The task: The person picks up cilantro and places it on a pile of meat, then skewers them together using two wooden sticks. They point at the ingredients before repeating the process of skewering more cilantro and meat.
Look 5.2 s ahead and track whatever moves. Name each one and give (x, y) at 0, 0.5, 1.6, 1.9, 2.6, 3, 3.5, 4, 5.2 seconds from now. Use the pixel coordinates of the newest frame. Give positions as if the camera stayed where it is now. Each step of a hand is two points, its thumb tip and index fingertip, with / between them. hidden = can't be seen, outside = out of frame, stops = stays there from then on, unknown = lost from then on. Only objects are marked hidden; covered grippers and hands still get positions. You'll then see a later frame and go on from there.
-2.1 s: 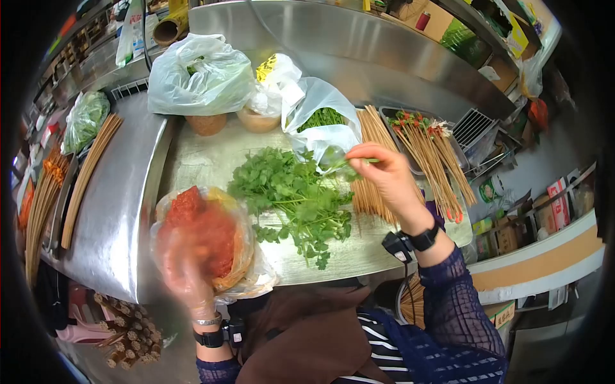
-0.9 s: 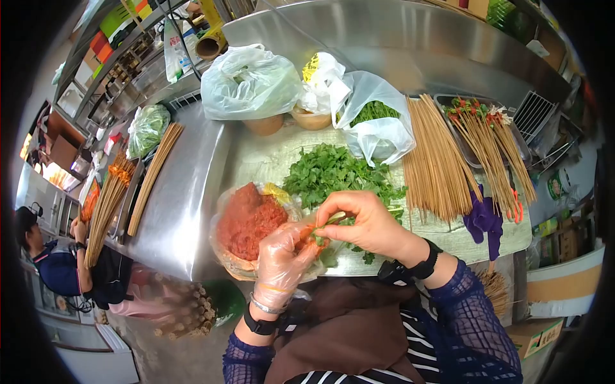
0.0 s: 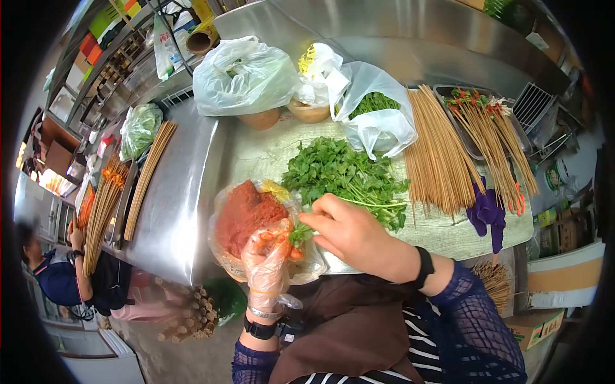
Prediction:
cilantro sprig: (302, 232) (307, 235) (295, 260) (325, 254) (326, 257) (327, 256) (273, 252) (282, 237) (247, 220)
piece of red marinated meat: hidden hidden hidden (226, 246) (232, 240) (239, 238) (266, 242) (274, 238) (247, 225)
left hand: (286, 236)/(282, 227) (293, 240)/(288, 230) (302, 260)/(296, 249) (229, 252)/(227, 245) (233, 243)/(235, 243) (232, 238)/(237, 228) (256, 244)/(271, 234) (273, 245)/(273, 235) (241, 231)/(243, 219)
right hand: (320, 238)/(307, 220) (311, 238)/(307, 228) (314, 253)/(311, 247) (333, 250)/(332, 244) (336, 253)/(334, 248) (338, 252)/(336, 246) (291, 251)/(284, 246) (315, 223)/(312, 209) (394, 169)/(391, 168)

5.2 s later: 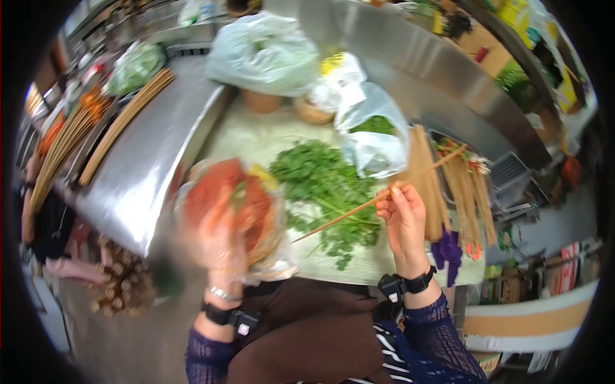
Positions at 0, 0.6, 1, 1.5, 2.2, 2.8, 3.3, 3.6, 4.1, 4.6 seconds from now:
cilantro sprig: (237, 199) (254, 215) (255, 215) (250, 213) (248, 207) (249, 204) (249, 205) (245, 204) (238, 207) (233, 204)
piece of red marinated meat: (235, 204) (242, 221) (242, 221) (237, 220) (238, 215) (239, 213) (240, 213) (236, 212) (229, 213) (224, 211)
pair of wooden skewers: (379, 199) (362, 237) (352, 214) (352, 221) (367, 234) (317, 244) (328, 291) (326, 294) (316, 302) (310, 300)
left hand: (228, 208)/(232, 196) (246, 224)/(243, 208) (248, 226)/(245, 211) (242, 222)/(240, 206) (239, 220)/(238, 200) (247, 219)/(238, 200) (245, 220)/(236, 203) (239, 218)/(235, 202) (234, 218)/(230, 202) (228, 215)/(224, 201)
right hand: (397, 189)/(393, 188) (329, 231)/(313, 233) (336, 199)/(318, 204) (332, 206)/(316, 208) (350, 218)/(333, 217) (326, 243)/(313, 239) (293, 259)/(285, 254) (288, 262)/(278, 253) (281, 262)/(269, 255) (271, 260)/(261, 244)

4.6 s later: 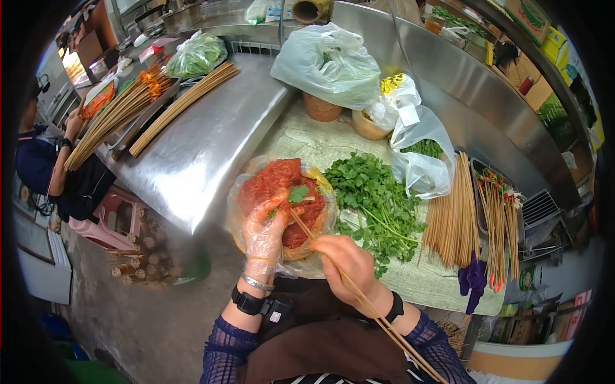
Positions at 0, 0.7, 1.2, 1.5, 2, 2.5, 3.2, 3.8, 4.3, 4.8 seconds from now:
cilantro sprig: (289, 201) (292, 205) (289, 204) (293, 205) (285, 203) (371, 179) (489, 178) stops
piece of red marinated meat: (283, 205) (282, 210) (278, 208) (283, 209) (279, 209) (402, 183) (495, 180) hidden hidden hidden
pair of wooden skewers: (360, 295) (349, 297) (350, 285) (351, 283) (361, 267) (461, 234) (498, 219) hidden hidden hidden
cilantro sprig: hidden hidden hidden hidden hidden hidden hidden (394, 205) (419, 192) (411, 217)
left hand: (285, 210)/(283, 196) (284, 216)/(283, 200) (281, 215)/(279, 198) (284, 216)/(280, 197) (284, 217)/(265, 190) (262, 203)/(259, 181) (276, 208)/(260, 185) (273, 211)/(260, 189) (275, 214)/(263, 190) (277, 214)/(266, 191)
right hand: (324, 257)/(321, 240) (312, 249)/(308, 225) (325, 252)/(317, 242) (315, 245)/(307, 231) (356, 263)/(348, 248) (472, 256)/(462, 247) (481, 227)/(476, 221) (385, 206)/(388, 205) (419, 194)/(417, 194) (411, 218)/(410, 212)

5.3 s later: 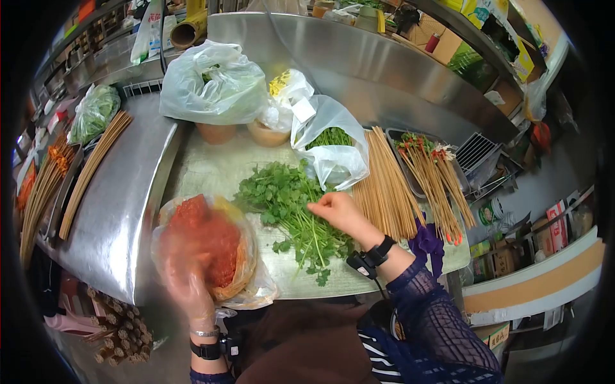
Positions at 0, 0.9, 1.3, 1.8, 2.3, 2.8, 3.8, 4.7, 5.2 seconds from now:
cilantro sprig: (311, 207) (355, 161) (342, 186) (333, 161) (323, 200) (275, 242) (264, 259) (260, 260) (265, 280)
left hand: (192, 261)/(176, 242) (195, 263)/(182, 245) (194, 263)/(180, 245) (196, 264)/(184, 245) (196, 263)/(187, 247) (286, 265)/(281, 256) (243, 261)/(239, 254) (245, 269)/(240, 259) (263, 285)/(261, 280)
right hand: (311, 208)/(321, 210) (361, 165)/(360, 160) (358, 178)/(356, 173) (350, 169)/(339, 160) (330, 193)/(327, 188) (290, 248)/(290, 239) (273, 262)/(266, 247) (272, 259)/(266, 247) (280, 277)/(279, 271)

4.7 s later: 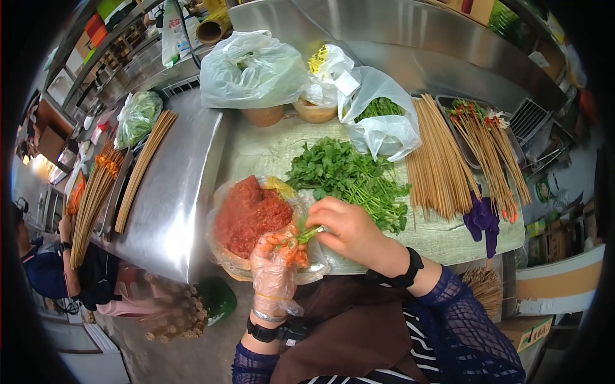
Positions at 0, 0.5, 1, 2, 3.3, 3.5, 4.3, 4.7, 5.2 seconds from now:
cilantro sprig: (307, 235) (313, 255) (333, 251) (333, 254) (281, 241) (278, 230) (276, 238) (270, 233) (268, 227)
piece of red marinated meat: hidden hidden (244, 234) (243, 225) (280, 241) (273, 233) (270, 240) (266, 235) (263, 232)
pair of wooden skewers: hidden hidden hidden hidden hidden hidden (442, 163) (426, 167) (365, 220)
left hand: (291, 245)/(287, 236) (311, 261)/(309, 255) (247, 241)/(241, 230) (237, 231)/(237, 219) (283, 245)/(281, 234) (275, 236)/(268, 222) (268, 245)/(260, 233) (263, 237)/(252, 224) (263, 238)/(256, 226)
right hand: (319, 234)/(312, 223) (327, 253)/(326, 247) (344, 249)/(343, 245) (348, 252)/(348, 247) (299, 241)/(297, 233) (355, 193)/(354, 186) (440, 156)/(441, 161) (433, 148)/(428, 152) (333, 234)/(328, 228)

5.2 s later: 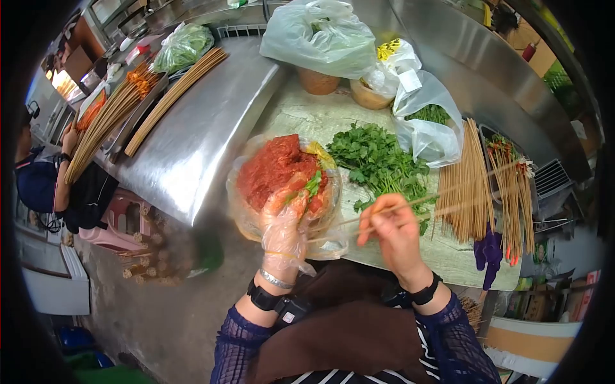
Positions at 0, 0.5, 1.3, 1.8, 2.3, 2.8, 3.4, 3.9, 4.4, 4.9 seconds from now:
cilantro sprig: (307, 188) (318, 218) (321, 220) (302, 206) (298, 202) (298, 200) (281, 190) (366, 148) (511, 145) (511, 145)
piece of red marinated meat: (301, 192) (317, 215) (318, 218) (305, 203) (300, 200) (299, 198) (281, 188) (367, 145) (509, 146) (509, 146)
pair of wooden skewers: (413, 209) (425, 195) (433, 190) (426, 224) (410, 258) (403, 286) (392, 252) (436, 195) (515, 186) (516, 191)
left hand: (299, 199)/(294, 184) (322, 220)/(322, 207) (314, 215)/(320, 205) (291, 202)/(296, 187) (287, 200)/(290, 184) (287, 200)/(290, 185) (273, 185)/(274, 170) (263, 180)/(251, 160) (278, 188)/(266, 168) (249, 186)/(257, 170)
right hand: (378, 215)/(374, 207) (416, 179)/(400, 187) (407, 176)/(392, 188) (408, 208)/(386, 213) (363, 232)/(358, 228) (340, 244)/(342, 238) (350, 234)/(351, 225) (464, 223)/(454, 217) (532, 188)/(526, 181) (495, 279)/(490, 270)

